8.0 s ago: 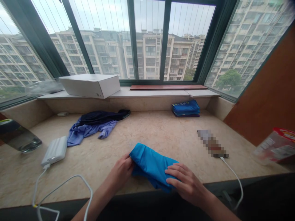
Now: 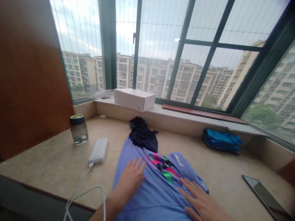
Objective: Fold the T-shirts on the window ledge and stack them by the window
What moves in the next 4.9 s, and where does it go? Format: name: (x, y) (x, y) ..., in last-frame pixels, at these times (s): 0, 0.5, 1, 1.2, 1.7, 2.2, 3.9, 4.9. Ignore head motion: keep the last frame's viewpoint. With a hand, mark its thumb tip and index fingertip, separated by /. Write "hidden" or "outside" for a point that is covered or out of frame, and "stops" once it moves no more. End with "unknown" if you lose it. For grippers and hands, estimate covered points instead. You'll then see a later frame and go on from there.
lavender printed T-shirt: (154, 184) (185, 186) (187, 183) (200, 181) (221, 172) (192, 168) (176, 174) (181, 168)
left hand: (145, 179)/(149, 167) (186, 161)/(189, 154) (169, 147)/(167, 138) (204, 162)/(197, 141) (190, 143)/(181, 144) (177, 130)/(175, 124) (154, 141)/(150, 137) (200, 149)/(202, 150)
right hand: (186, 211)/(176, 190) (217, 182)/(209, 168) (230, 164)/(240, 151) (235, 150)/(256, 138) (267, 135)/outside (201, 135)/(197, 126) (227, 151)/(224, 151) (205, 163)/(205, 159)

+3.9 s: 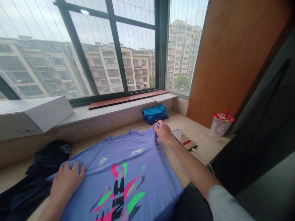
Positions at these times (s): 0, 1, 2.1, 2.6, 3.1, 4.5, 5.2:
lavender printed T-shirt: (120, 183) (123, 173) (124, 188) (122, 188) (121, 190) (123, 192) (122, 184)
left hand: (84, 165)/(80, 162) (141, 136)/(144, 135) (115, 161)/(114, 154) (108, 160)/(105, 153) unknown
right hand: (154, 129)/(154, 128) (144, 148)/(145, 144) (137, 158)/(137, 148) (131, 146)/(134, 138) (131, 151)/(132, 142) (134, 149)/(137, 141) (92, 162)/(95, 158)

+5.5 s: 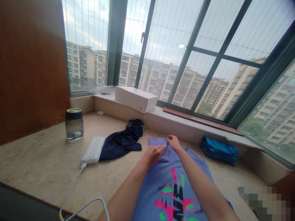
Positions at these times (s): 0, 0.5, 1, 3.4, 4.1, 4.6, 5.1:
lavender printed T-shirt: (173, 187) (172, 189) (175, 184) (192, 207) (186, 195) (191, 196) (188, 196)
left hand: (161, 153)/(166, 147) (159, 148)/(158, 148) (169, 152)/(164, 145) unknown
right hand: (165, 139)/(165, 137) (165, 163)/(162, 157) (185, 157)/(187, 152) outside outside outside outside

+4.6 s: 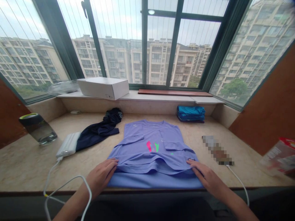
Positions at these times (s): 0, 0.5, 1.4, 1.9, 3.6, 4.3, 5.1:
lavender printed T-shirt: (154, 155) (153, 155) (153, 139) (150, 136) (152, 155) (156, 145) hidden
left hand: (117, 168)/(119, 166) (109, 171)/(113, 168) (133, 118)/(131, 113) (122, 148)/(127, 140) (135, 151)/(135, 151) (135, 165)/(136, 152) unknown
right hand: (191, 169)/(185, 164) (195, 181)/(191, 176) (177, 121)/(177, 117) (180, 151)/(175, 141) (176, 139)/(174, 136) (160, 145)/(157, 139) unknown

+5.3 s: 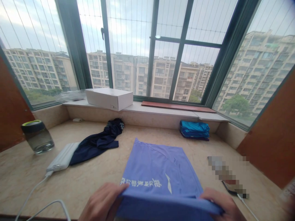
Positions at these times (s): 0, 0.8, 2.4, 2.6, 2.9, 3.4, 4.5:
lavender printed T-shirt: hidden (153, 165) (154, 192) (157, 194) (157, 183) (157, 185) (154, 182)

